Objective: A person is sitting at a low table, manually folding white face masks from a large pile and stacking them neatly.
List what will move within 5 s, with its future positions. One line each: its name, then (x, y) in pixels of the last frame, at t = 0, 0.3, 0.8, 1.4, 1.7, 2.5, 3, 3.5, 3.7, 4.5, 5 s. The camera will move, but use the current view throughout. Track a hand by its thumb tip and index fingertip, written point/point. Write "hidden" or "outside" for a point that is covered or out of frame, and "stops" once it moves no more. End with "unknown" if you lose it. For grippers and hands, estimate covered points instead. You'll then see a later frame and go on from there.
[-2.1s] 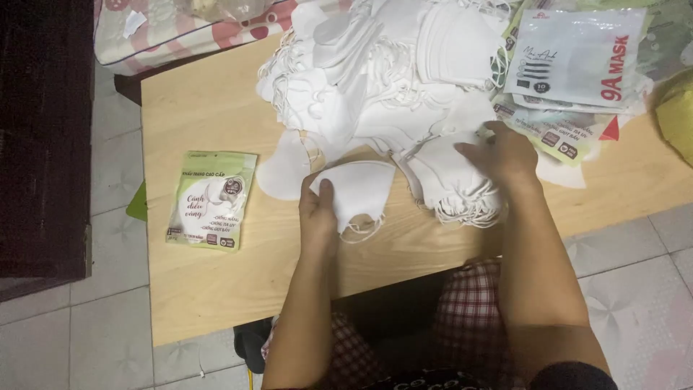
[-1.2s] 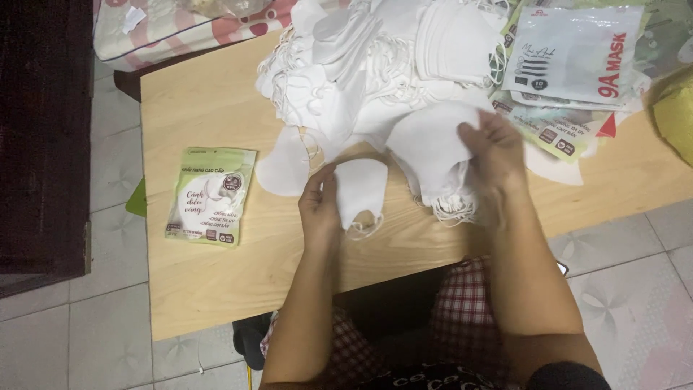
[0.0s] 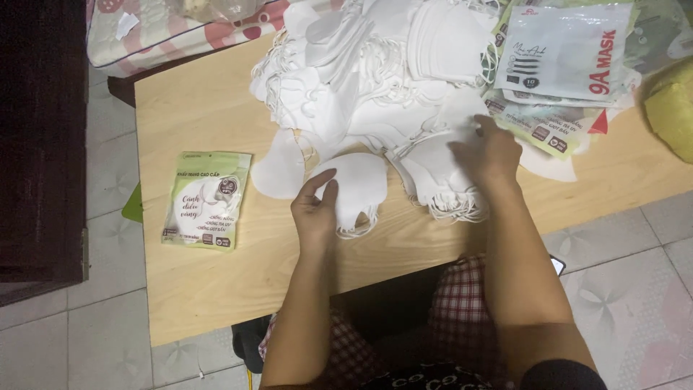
stack of white face masks: (355, 184) (351, 183) (358, 187) (354, 180) (353, 182) (366, 188) (363, 190) (360, 188) (347, 192) (366, 191) (372, 183)
white face mask: (435, 163) (431, 148) (360, 180) (355, 178) (354, 180) hidden hidden hidden hidden hidden hidden
white face mask: hidden hidden (458, 163) (458, 163) (441, 166) (375, 182) (369, 189) (369, 187) (396, 162) (376, 190) (387, 182)
left hand: (332, 185)/(331, 173) (327, 179)/(326, 170) (340, 181)/(319, 163) (334, 184)/(334, 171) (331, 183)/(333, 171) (335, 178)/(344, 178) (326, 173)/(340, 174) (317, 176)/(323, 170) (315, 173)/(319, 170) (363, 189)/(325, 150) (373, 198)/(369, 179)
right hand: (454, 148)/(475, 121) (463, 126)/(468, 115) (380, 163)/(383, 156) (462, 167)/(475, 144) (462, 160)/(465, 150) (392, 172)/(396, 157) (387, 175)/(390, 165) (396, 167)/(396, 158) (421, 152)/(425, 143) (386, 172)/(395, 160) (401, 165)/(406, 156)

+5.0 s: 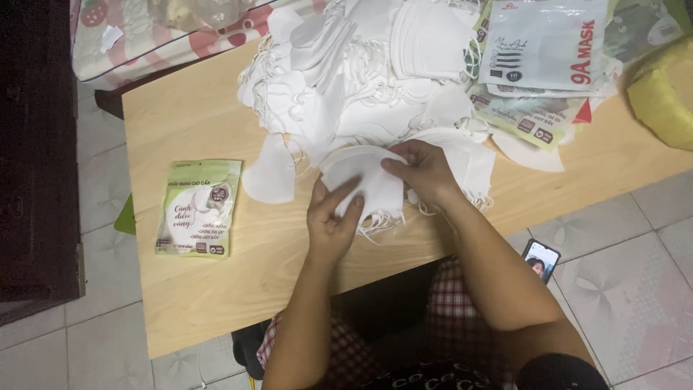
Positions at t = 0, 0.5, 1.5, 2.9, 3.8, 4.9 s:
stack of white face masks: (361, 184) (345, 184) (355, 188) (351, 187) (358, 193) (357, 195)
white face mask: (364, 184) (345, 184) hidden hidden hidden hidden
white face mask: hidden (428, 164) (364, 173) (351, 184) hidden hidden
white face mask: hidden hidden (461, 162) (441, 162) (376, 186) hidden
left hand: (362, 199)/(357, 181) (334, 187)/(331, 172) (330, 178)/(320, 166) (337, 183)/(335, 173) (332, 179)/(338, 176) (338, 183)/(318, 158)
right hand: (389, 164)/(395, 155) (449, 160)/(463, 140) (400, 152)/(398, 146) (467, 144)/(470, 131) (407, 168)/(409, 154) (405, 161)/(406, 156)

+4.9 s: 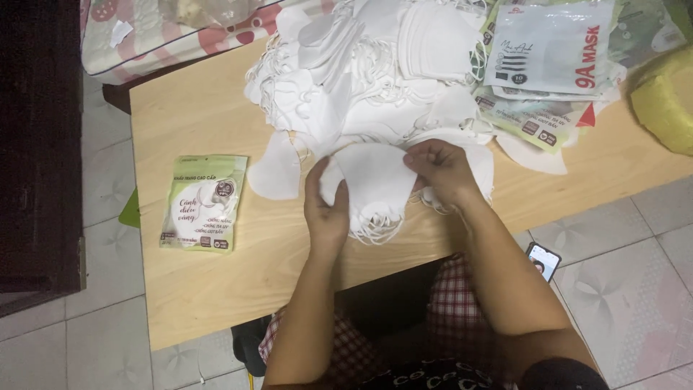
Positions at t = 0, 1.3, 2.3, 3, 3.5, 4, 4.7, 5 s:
stack of white face masks: (363, 193) (371, 185) (372, 189) (342, 174) (324, 170) (291, 165) (336, 188) (309, 178)
white face mask: hidden (444, 164) (374, 184) (342, 172) (324, 170) (291, 165) hidden hidden
white face mask: hidden hidden hidden hidden (367, 187) (377, 170) (340, 187) (309, 178)
left hand: (344, 181)/(325, 156) (353, 177)/(349, 170) (358, 171)/(352, 172) (317, 176)/(310, 164) (297, 173)/(282, 161) (262, 173)/(258, 160) (316, 174)/(311, 164) (286, 177)/(275, 168)
right hand: (410, 161)/(411, 156) (466, 170)/(474, 149) (388, 175)/(390, 165) (462, 165)/(472, 143) (375, 189)/(378, 162) (401, 174)/(396, 164) (357, 184)/(356, 175) (370, 157)/(366, 144)

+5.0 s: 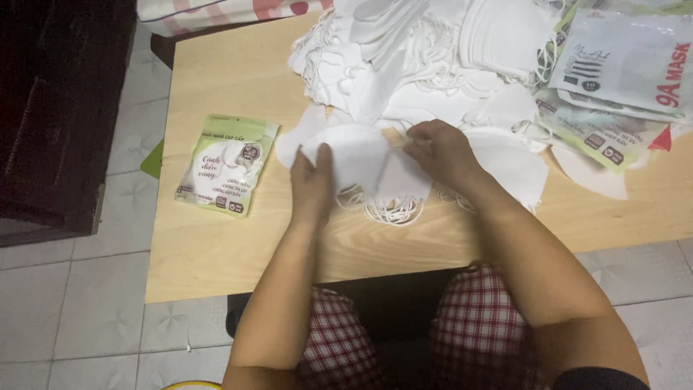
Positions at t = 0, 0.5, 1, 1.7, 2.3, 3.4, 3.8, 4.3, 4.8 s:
stack of white face masks: (349, 155) (326, 151) (348, 165) (341, 158) (329, 160) (323, 158) (371, 179) (343, 165) (330, 161)
white face mask: (349, 155) (326, 151) hidden hidden hidden hidden hidden hidden hidden
white face mask: (398, 179) (398, 179) (389, 183) (342, 159) (329, 161) (323, 159) hidden hidden hidden
white face mask: hidden hidden hidden (390, 172) (390, 172) (393, 160) (379, 177) (343, 165) (331, 161)
left hand: (326, 148)/(315, 139) (302, 145)/(295, 135) (330, 150)/(326, 136) (330, 155)/(318, 141) (313, 152)/(256, 115) (306, 145)/(310, 139) (364, 163)/(353, 147) (327, 157)/(302, 123) (313, 154)/(318, 141)
right hand: (413, 148)/(411, 135) (411, 166)/(411, 143) (407, 175)/(404, 163) (397, 145)/(399, 146) (402, 159)/(402, 139) (424, 144)/(419, 137) (396, 156)/(391, 151) (399, 150)/(401, 141) (394, 168)/(395, 142)

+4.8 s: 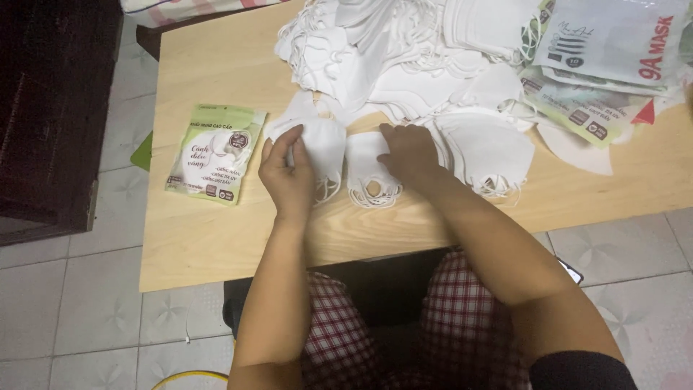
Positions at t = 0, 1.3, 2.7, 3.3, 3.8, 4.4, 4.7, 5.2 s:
stack of white face masks: (317, 149) (321, 148) (328, 152) (344, 159) (356, 164) (353, 158) (355, 153) (313, 138)
white face mask: hidden (372, 159) (385, 151) (377, 144) (367, 161) (353, 156) (355, 151) (313, 138)
left hand: (300, 143)/(304, 129) (302, 144)/(309, 131) (306, 138)/(306, 127) (318, 139)/(327, 137) (329, 146)/(326, 117) (326, 142)/(318, 109) (344, 149)/(327, 104) (299, 142)/(298, 123)
right hand: (383, 156)/(383, 129) (379, 158)/(383, 133) (395, 154)/(390, 137) (385, 137)/(384, 128) (381, 160)/(380, 148) (356, 172)/(360, 119) (361, 158)/(365, 131) (383, 156)/(386, 132)

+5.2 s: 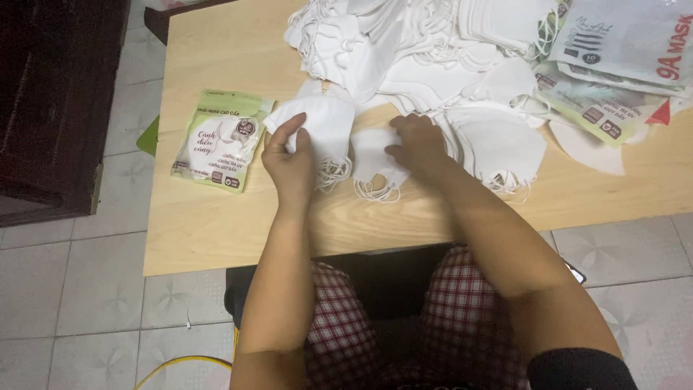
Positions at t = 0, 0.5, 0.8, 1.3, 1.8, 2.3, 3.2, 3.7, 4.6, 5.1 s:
stack of white face masks: (319, 129) (320, 130) (315, 129) (354, 148) (321, 132) (309, 132) (327, 137) (325, 140) (393, 144) (389, 141)
white face mask: (377, 152) (377, 152) (378, 146) (363, 147) (321, 132) hidden hidden hidden hidden hidden
white face mask: hidden hidden hidden hidden (377, 151) (389, 136) (327, 137) hidden hidden hidden
white face mask: hidden hidden hidden hidden hidden hidden (380, 151) (387, 147) (393, 142) hidden
white face mask: hidden hidden hidden hidden hidden hidden (499, 140) (499, 140) (492, 146) (478, 123)
left hand: (305, 133)/(304, 114) (307, 132)/(310, 117) (303, 132)/(306, 115) (347, 130)/(336, 127) (311, 130)/(276, 101) (299, 132)/(303, 121) (311, 129)/(292, 101) (313, 120)/(313, 117) (368, 121)/(367, 118) (373, 123)/(375, 119)
right hand: (389, 150)/(393, 125) (392, 148)/(396, 127) (399, 134)/(401, 124) (380, 139)/(380, 133) (393, 155)/(395, 130) (406, 139)/(407, 122) (394, 153)/(399, 126) (400, 148)/(395, 130) (535, 138)/(547, 127) (520, 95)/(525, 92)

